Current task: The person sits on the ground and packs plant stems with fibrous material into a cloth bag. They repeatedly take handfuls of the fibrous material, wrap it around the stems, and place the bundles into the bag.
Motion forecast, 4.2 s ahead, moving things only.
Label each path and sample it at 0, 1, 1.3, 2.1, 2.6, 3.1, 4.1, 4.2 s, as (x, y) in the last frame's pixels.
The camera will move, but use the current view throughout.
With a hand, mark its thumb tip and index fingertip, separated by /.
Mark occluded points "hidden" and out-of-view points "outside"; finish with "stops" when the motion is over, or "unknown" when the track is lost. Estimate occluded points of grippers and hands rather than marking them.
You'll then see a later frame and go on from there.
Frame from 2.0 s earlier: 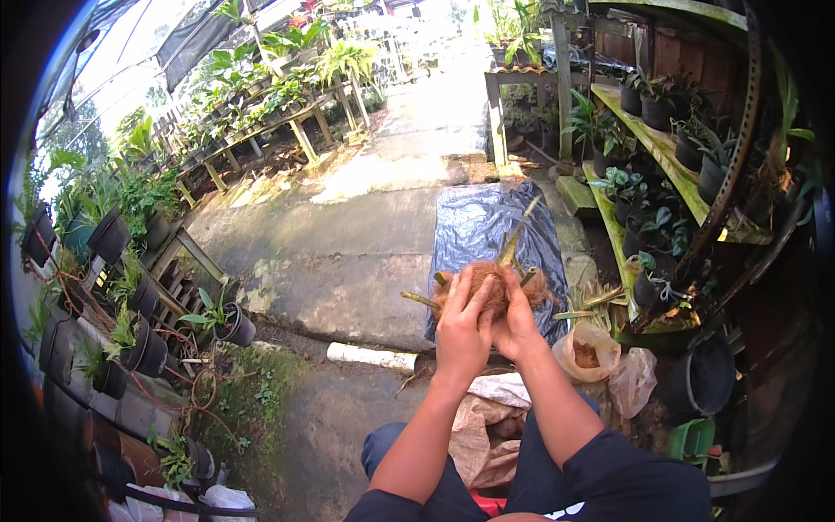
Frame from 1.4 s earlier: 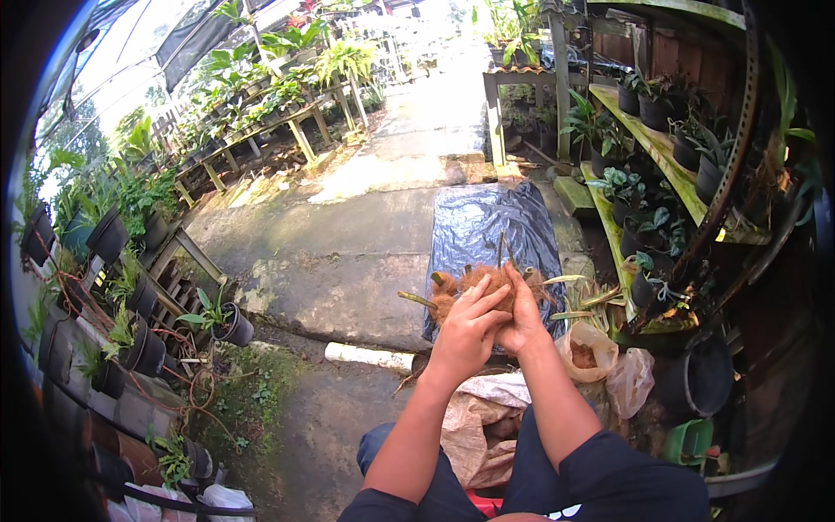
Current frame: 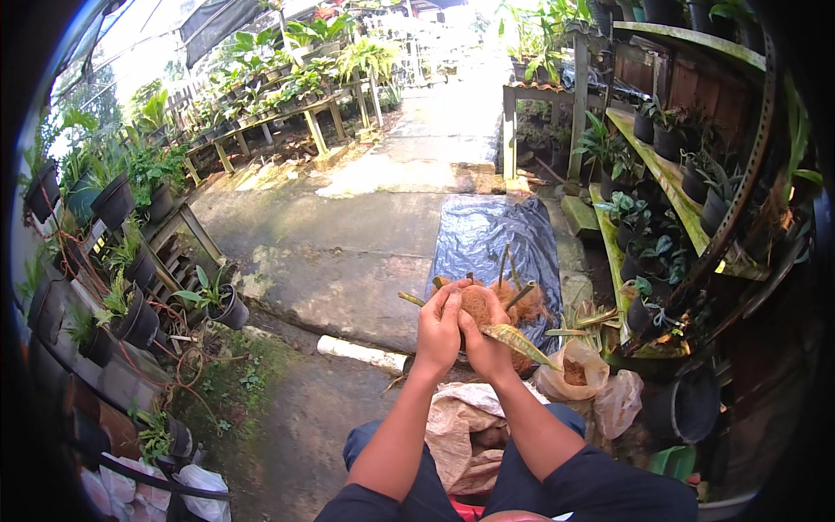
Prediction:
coconut fiber ball with long variegated leaf: (472, 308) (461, 319) (457, 319) (477, 323) (474, 336) (472, 338) (472, 326) (472, 326)
left hand: (456, 293)/(469, 285) (442, 297)/(459, 290) (461, 312)/(457, 292) (470, 305)/(475, 290) (461, 299)/(485, 290) (456, 299)/(481, 293) (448, 308)/(464, 294) (446, 306)/(466, 292)
right hand: (459, 312)/(467, 292) (463, 314)/(477, 283) (483, 295)/(448, 292) (491, 304)/(469, 291) (477, 333)/(466, 314) (474, 324)/(467, 303) stops

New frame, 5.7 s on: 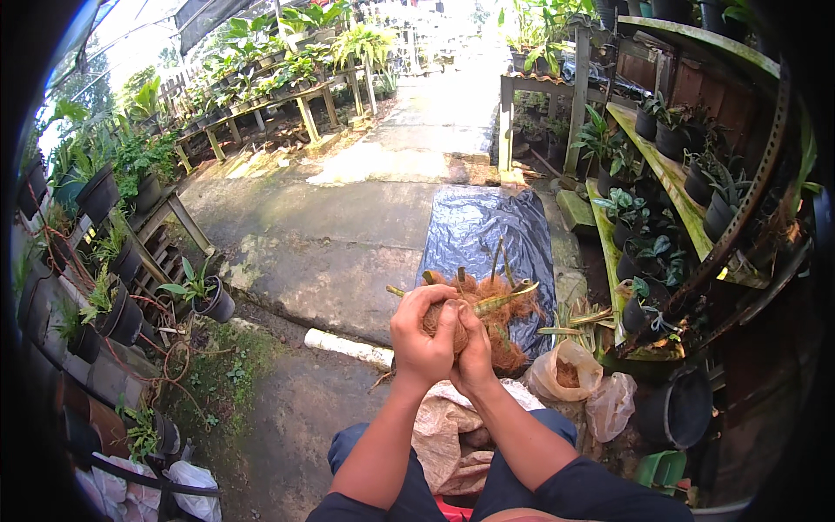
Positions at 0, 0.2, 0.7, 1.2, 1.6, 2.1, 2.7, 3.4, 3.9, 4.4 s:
coconut fiber ball with long variegated leaf: (445, 326) (449, 328) (451, 335) (437, 317) (456, 328) (462, 322) (448, 325) (457, 329) stops
left hand: (449, 306)/(450, 297) (432, 298)/(449, 294) (434, 295)/(468, 291) (411, 297)/(431, 288) (454, 317)/(455, 293) (431, 304)/(453, 285) (418, 291)/(446, 285) (453, 302)/(452, 295) stops
right hand: (465, 307)/(445, 297) (457, 320)/(447, 299) (453, 358)/(451, 312) (450, 315)/(450, 288) (472, 301)/(440, 294) (464, 320)/(455, 294) (457, 320)/(445, 296) (467, 305)/(434, 303) stops

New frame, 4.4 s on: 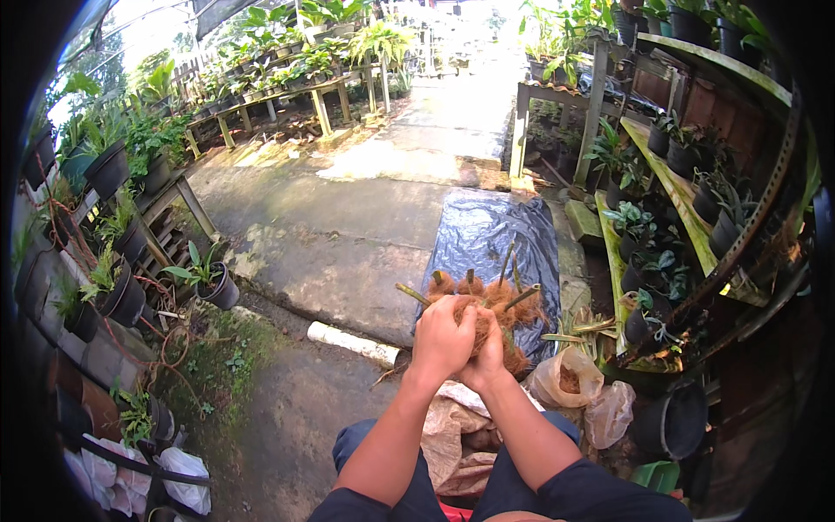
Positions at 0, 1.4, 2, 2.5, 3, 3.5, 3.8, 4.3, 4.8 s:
coconut fiber ball with long variegated leaf: (475, 326) (576, 305) (533, 313) (526, 317) stops
coconut fiber ball with short green stem: (514, 360) (514, 360) (514, 360) (514, 360) (514, 360) (503, 350) (518, 351) (508, 339) (503, 338)
left hand: (469, 306)/(468, 300) (467, 357)/(463, 349) (494, 367)/(491, 358) (490, 365)/(486, 355) (480, 361)/(477, 351) stops
right hand: (480, 308)/(449, 305) (576, 293)/(582, 300) (522, 317)/(544, 310) (521, 325)/(538, 317) (523, 358)/(533, 341) (497, 371)/(512, 351) (511, 361)/(520, 348) (504, 351)/(523, 340) (501, 351)/(527, 340)

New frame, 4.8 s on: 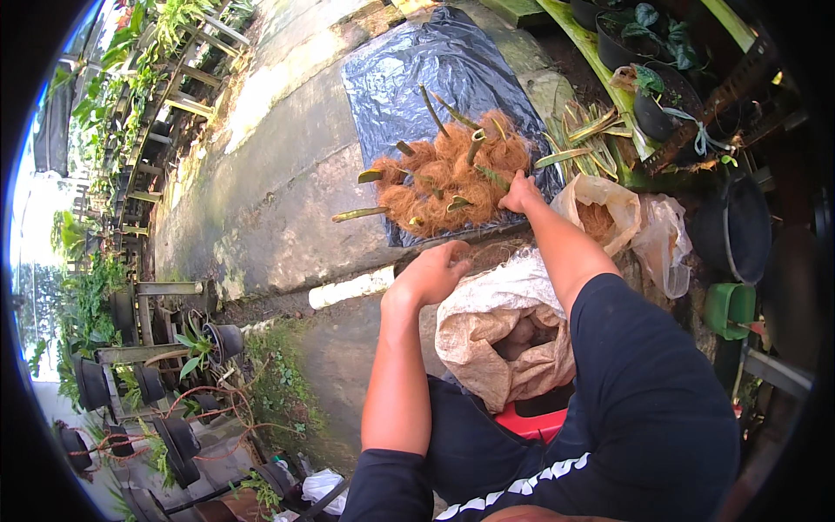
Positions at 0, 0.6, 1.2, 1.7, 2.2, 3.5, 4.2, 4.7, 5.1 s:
coconut fiber ball with short green stem: (493, 189) (513, 191) stops
brown soil ball: hidden hidden (516, 321) (507, 315) (509, 321) (518, 307) (516, 300) (513, 305) (507, 316)
left hand: (468, 263)/(463, 247) (472, 278)/(470, 269) (470, 323)/(459, 301) (483, 332)/(476, 321) (494, 320)/(488, 311) (537, 319)/(524, 302) (529, 313)/(507, 306) (525, 312)/(496, 314) (511, 304)/(488, 312)
right hand: (500, 205)/(523, 173) (511, 215)/(517, 215) (518, 337)/(530, 305) (516, 331)/(521, 302) (509, 328)/(524, 304) (540, 287)/(495, 300) (537, 282)/(493, 297) (523, 285)/(506, 313) (517, 286)/(494, 317)

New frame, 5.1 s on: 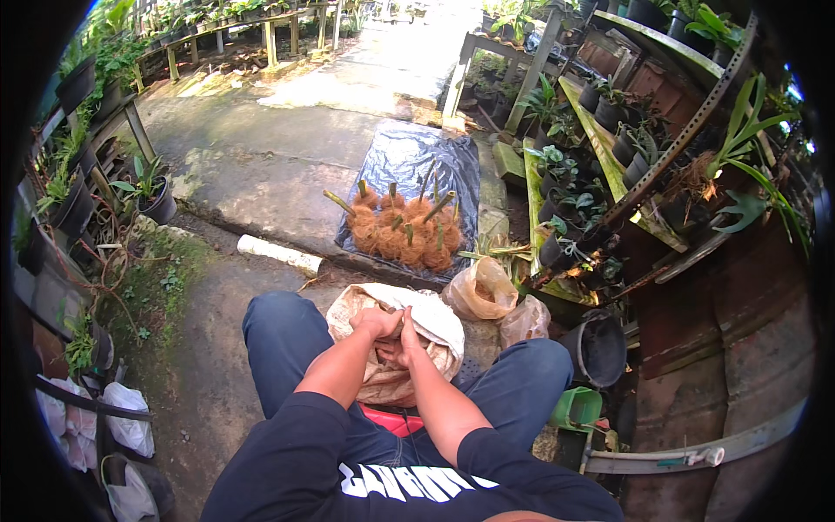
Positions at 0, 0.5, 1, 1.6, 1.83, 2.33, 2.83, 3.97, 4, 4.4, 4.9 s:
left hand: (405, 311)/(379, 319) (405, 304)/(382, 314) (406, 305)/(387, 317) (410, 311)/(391, 326) (404, 309)/(386, 313) (407, 309)/(386, 324) (400, 309)/(380, 316) (398, 319)/(365, 320) (399, 324)/(364, 322) (402, 310)/(385, 312) (396, 294)/(382, 305)
right hand: (412, 307)/(380, 327) (408, 301)/(391, 318) (414, 301)/(396, 316) (422, 305)/(393, 325) (418, 300)/(391, 321) (412, 305)/(389, 325) (403, 304)/(392, 321) (400, 313)/(392, 333) (400, 315)/(392, 335) (405, 303)/(384, 317) (397, 298)/(381, 302)

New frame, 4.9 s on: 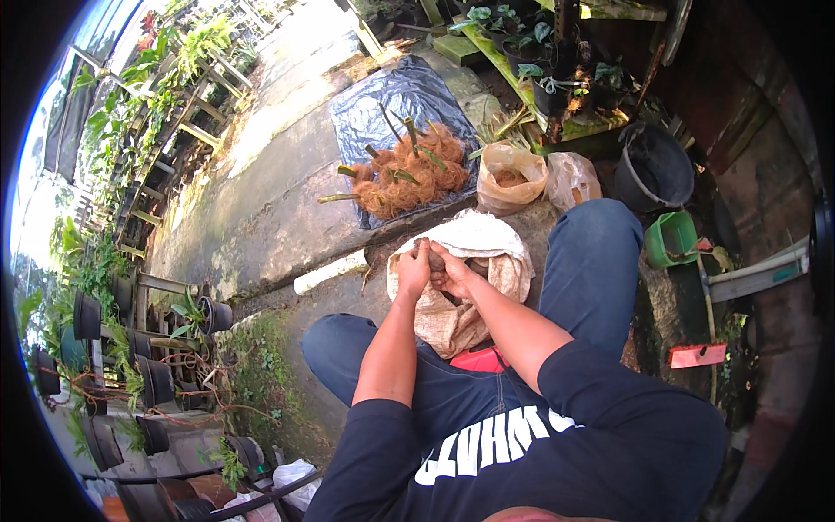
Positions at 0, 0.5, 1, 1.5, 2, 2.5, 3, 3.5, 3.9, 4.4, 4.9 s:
brown soil ball: (433, 261) (434, 269) (433, 261) (431, 268) (424, 267) (417, 260) (409, 265) (464, 260) (451, 263) (459, 263) hidden
left hand: (429, 238)/(428, 255) (429, 239)/(431, 258) (425, 238)/(429, 256) (416, 243)/(427, 254) (408, 243)/(427, 251) (392, 244)/(410, 251) (408, 247)/(405, 265) (453, 256)/(446, 258) (451, 264)/(443, 261) (454, 257)/(450, 261) (404, 204)/(407, 198)
right hand: (433, 242)/(423, 254) (428, 258)/(427, 266) (424, 269)/(423, 270) (427, 272)/(423, 269) (428, 274)/(431, 279) (440, 275)/(442, 283) (484, 251)/(478, 252) (459, 247)/(451, 248) (452, 245)/(447, 255) (455, 244)/(452, 248) (461, 248)/(461, 246)

